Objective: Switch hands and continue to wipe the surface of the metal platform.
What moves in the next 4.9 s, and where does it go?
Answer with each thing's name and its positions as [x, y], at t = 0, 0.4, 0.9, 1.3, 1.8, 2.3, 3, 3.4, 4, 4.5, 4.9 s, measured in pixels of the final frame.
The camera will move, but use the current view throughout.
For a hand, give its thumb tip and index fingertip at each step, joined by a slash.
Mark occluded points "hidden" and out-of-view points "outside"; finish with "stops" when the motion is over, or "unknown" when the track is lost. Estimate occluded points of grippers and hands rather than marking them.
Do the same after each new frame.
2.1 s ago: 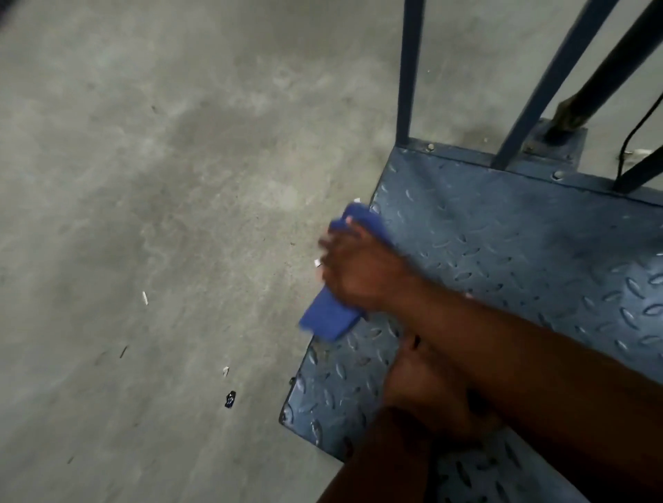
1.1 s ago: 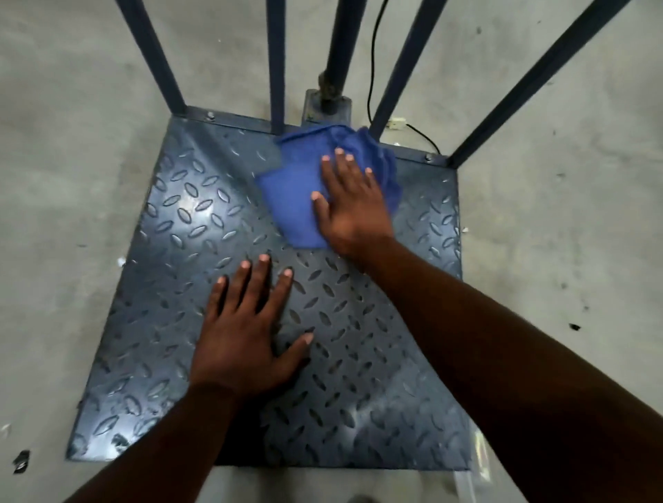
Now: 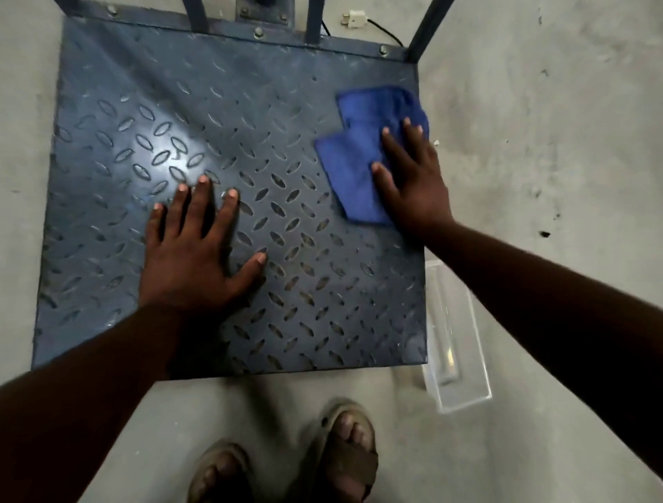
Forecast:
blue cleaning cloth: [373, 154] [381, 320] [275, 332] [329, 324] [232, 326] [335, 151] [179, 95] [355, 89] [132, 46] [256, 66] [263, 74]
left hand: [262, 250]/[227, 185] [264, 254]/[230, 186] [261, 254]/[231, 190] [261, 251]/[232, 188] [245, 249]/[226, 194] [230, 258]/[204, 189] [221, 249]/[167, 183] stops
right hand: [378, 165]/[390, 133] [392, 341]/[390, 297] [297, 364]/[251, 356] [354, 360]/[306, 350] [208, 395]/[197, 358] [303, 161]/[328, 122] [164, 109]/[162, 68] [323, 92]/[360, 69] [103, 29]/[137, 10] [228, 75]/[273, 38] [232, 73]/[278, 41]

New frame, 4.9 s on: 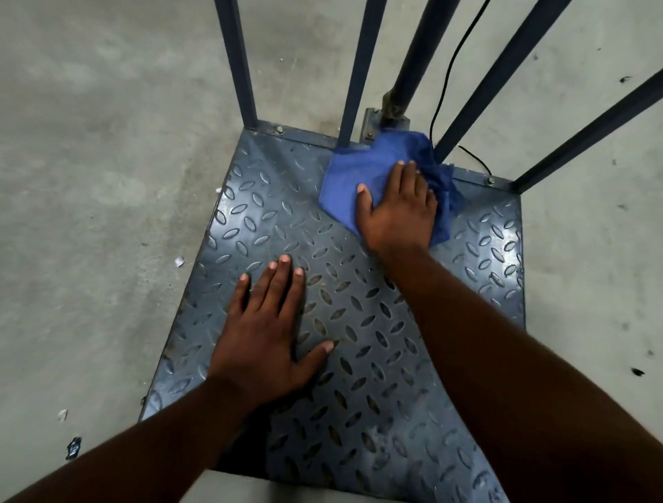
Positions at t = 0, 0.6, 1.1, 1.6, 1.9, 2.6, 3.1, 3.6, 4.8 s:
blue cleaning cloth: [388, 188] [353, 207] [418, 243] [381, 285] [428, 361] [438, 317] [444, 281] [413, 280] [444, 269]
left hand: [329, 339]/[295, 268] [327, 340]/[293, 271] [328, 335]/[294, 265] [340, 338]/[298, 259] [348, 457]/[335, 326] [339, 449]/[343, 301] [350, 415]/[358, 274] [352, 414]/[355, 270] [352, 415]/[353, 267]
right hand: [366, 185]/[405, 164] [334, 218]/[354, 183] [393, 255]/[417, 220] [392, 299]/[377, 273] [456, 428]/[425, 326] [436, 367]/[429, 279] [432, 336]/[439, 247] [412, 318]/[398, 252] [440, 325]/[439, 237]

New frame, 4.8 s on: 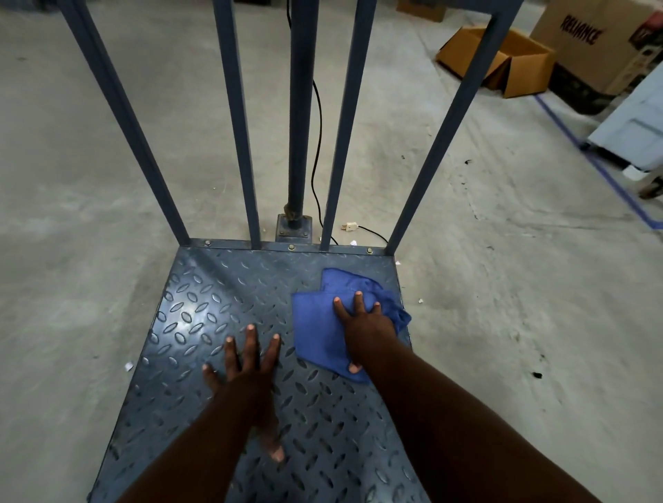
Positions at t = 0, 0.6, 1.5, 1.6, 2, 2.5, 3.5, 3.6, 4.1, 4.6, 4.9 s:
blue cleaning cloth: [344, 322] [373, 446] [361, 458] [361, 448] [376, 358] [340, 484] [218, 454] [165, 458] [216, 456] [168, 367] [160, 450]
left hand: [279, 458]/[271, 334] [283, 461]/[270, 334] [282, 455]/[275, 332] [281, 457]/[273, 332] [281, 458]/[274, 332] [281, 455]/[274, 333] outside/[278, 444] outside/[230, 448] outside/[276, 451] [205, 349]/[173, 322] outside/[204, 434]
right hand: [350, 367]/[337, 298] [401, 474]/[375, 440] outside/[361, 446] [363, 502]/[359, 431] [372, 375]/[372, 342] outside/[322, 472] [376, 438]/[374, 396] [375, 436]/[374, 394] [378, 433]/[375, 393] [377, 440]/[373, 398] [376, 439]/[374, 397]

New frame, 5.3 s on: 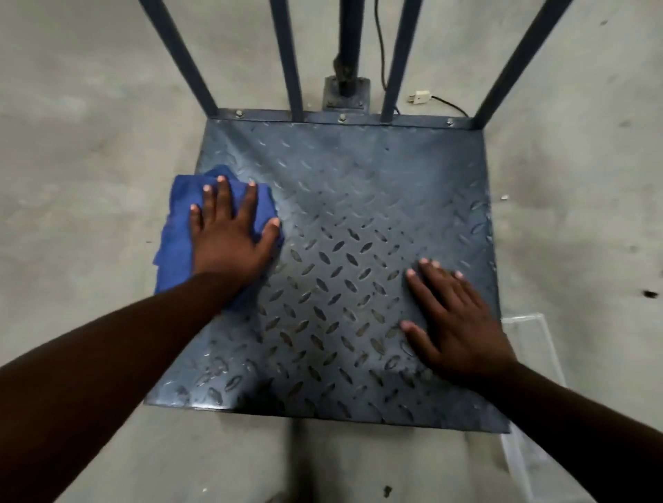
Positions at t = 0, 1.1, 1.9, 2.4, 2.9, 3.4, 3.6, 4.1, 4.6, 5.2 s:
blue cleaning cloth: [215, 233] [275, 181] [347, 170] [211, 248] [230, 204] [312, 249] [252, 195] [393, 180] [347, 334] [328, 353]
left hand: [274, 222]/[251, 185] [337, 187]/[328, 149] [408, 189]/[404, 149] [238, 257]/[213, 217] [281, 197]/[257, 164] [362, 286]/[367, 237] [309, 177]/[289, 149] [447, 204]/[453, 168] [371, 408]/[404, 366] [357, 429]/[389, 382]
right hand: [409, 320]/[418, 271] [409, 301]/[424, 251] [414, 301]/[427, 253] [412, 300]/[425, 249] [408, 299]/[422, 248] [435, 276]/[450, 239] [436, 277]/[451, 240] [438, 275]/[453, 240] stops

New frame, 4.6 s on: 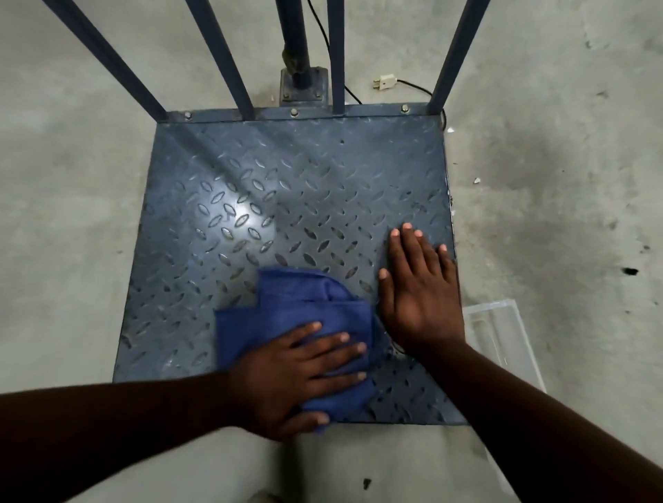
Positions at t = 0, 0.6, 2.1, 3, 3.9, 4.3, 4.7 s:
blue cleaning cloth: [299, 338] [280, 359] [122, 374] [172, 238] [329, 168] [263, 170] [379, 163]
left hand: [325, 411]/[357, 366] [313, 432]/[343, 383] [151, 332]/[133, 325] [243, 216]/[207, 181] [397, 158]/[393, 138] [299, 168]/[272, 135] [419, 174]/[403, 136]

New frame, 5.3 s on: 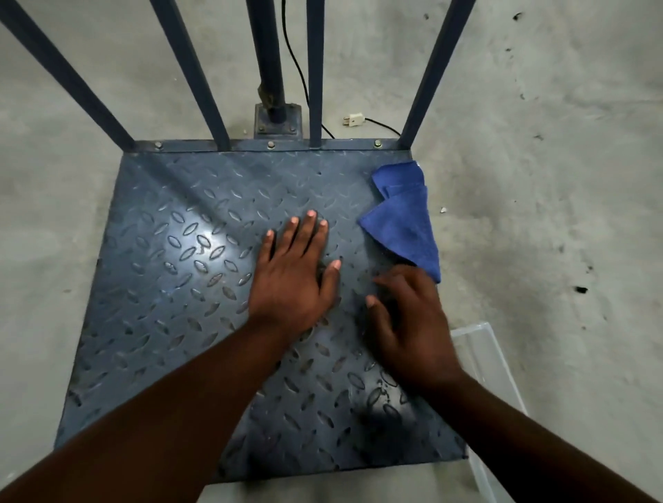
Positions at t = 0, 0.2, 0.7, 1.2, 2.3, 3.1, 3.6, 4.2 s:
blue cleaning cloth: [405, 217] [418, 218] [437, 261] [409, 340] [421, 347] [287, 401] [371, 296] [305, 307]
left hand: [334, 259]/[320, 220] [333, 260]/[319, 221] [334, 257]/[319, 217] [333, 257]/[318, 216] [335, 258]/[321, 218] [265, 291]/[240, 248] [256, 286]/[236, 247] [242, 291]/[232, 248]
right hand: [373, 299]/[379, 283] [406, 231]/[418, 215] [432, 267]/[420, 273] [421, 309]/[415, 311] [410, 328]/[428, 315] [258, 464]/[224, 443] [311, 327]/[320, 280] [275, 313]/[260, 280]

